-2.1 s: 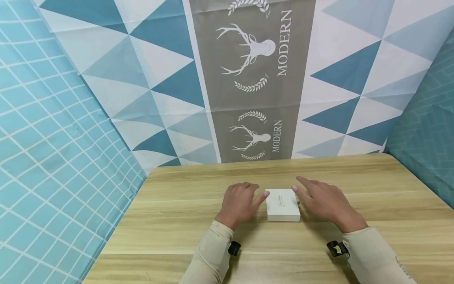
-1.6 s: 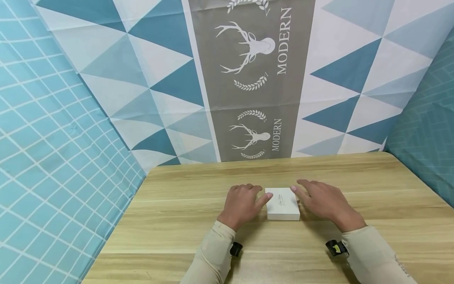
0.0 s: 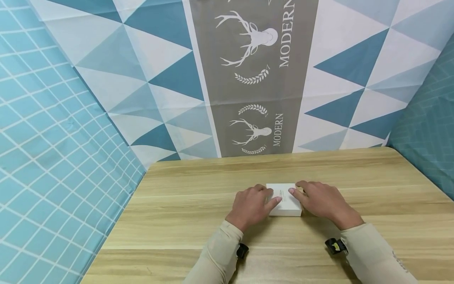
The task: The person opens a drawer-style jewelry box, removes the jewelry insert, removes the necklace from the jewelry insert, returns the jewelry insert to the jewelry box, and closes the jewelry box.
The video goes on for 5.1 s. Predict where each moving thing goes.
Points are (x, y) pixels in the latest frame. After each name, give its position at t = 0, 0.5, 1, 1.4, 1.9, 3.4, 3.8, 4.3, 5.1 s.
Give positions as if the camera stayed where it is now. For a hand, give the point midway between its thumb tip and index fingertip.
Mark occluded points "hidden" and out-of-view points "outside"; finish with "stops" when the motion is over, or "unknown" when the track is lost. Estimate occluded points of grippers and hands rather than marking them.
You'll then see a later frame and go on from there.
right hand: (291, 189) (291, 190) (294, 193) (295, 195) (295, 197) (298, 200) (299, 200) (302, 199) (304, 199)

